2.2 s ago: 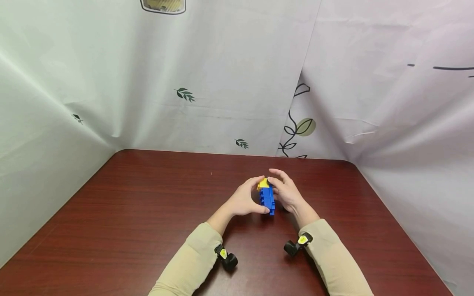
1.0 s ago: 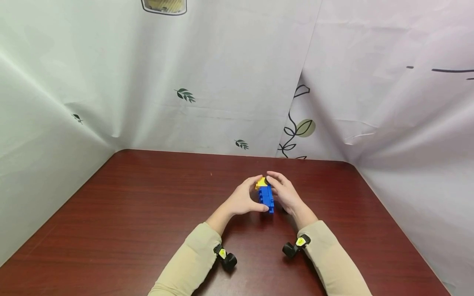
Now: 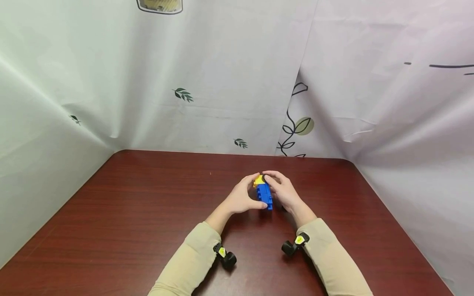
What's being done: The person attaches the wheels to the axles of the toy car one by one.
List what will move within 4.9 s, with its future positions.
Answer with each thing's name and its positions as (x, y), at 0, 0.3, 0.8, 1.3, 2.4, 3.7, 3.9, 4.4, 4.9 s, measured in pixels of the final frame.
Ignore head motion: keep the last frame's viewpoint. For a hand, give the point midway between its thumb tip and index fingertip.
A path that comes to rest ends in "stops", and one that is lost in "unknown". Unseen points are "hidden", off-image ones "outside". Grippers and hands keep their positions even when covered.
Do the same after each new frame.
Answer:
black toy wheel: (284, 208) (284, 208) (284, 208) (284, 208) (286, 205) (280, 194) (277, 190) (276, 185) (275, 183)
right hand: (262, 175) (262, 175) (265, 175) (270, 184) (282, 206) (277, 195) (273, 190) (273, 186) (271, 184)

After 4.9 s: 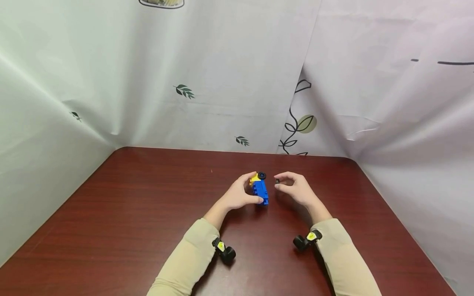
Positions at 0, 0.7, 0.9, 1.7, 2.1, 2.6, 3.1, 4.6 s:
black toy wheel: (278, 182) (273, 182) (271, 182) (267, 186) (266, 188) stops
right hand: (273, 183) (272, 184) (271, 184) (268, 190) (263, 190) (262, 189) (264, 178) (265, 175)

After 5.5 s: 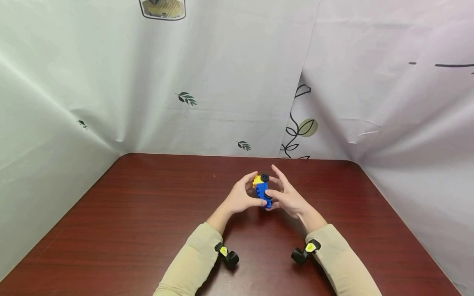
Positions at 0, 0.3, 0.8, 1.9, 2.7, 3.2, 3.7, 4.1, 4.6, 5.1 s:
blue and yellow toy car: (262, 191) (262, 189) (259, 186) (258, 184) (259, 184) (258, 182) (260, 181) (261, 182) (262, 184) (262, 186)
black toy wheel: (268, 195) (268, 194) (264, 188) (262, 179) (263, 177) (266, 173) hidden hidden hidden hidden
left hand: (259, 187) (258, 186) (255, 182) (250, 177) (249, 177) (244, 172) (243, 172) (244, 174) (247, 179) (246, 182)
right hand: (267, 179) (268, 178) (264, 179) (262, 186) (263, 184) (267, 180) (273, 180) (274, 182) (273, 186) (273, 188)

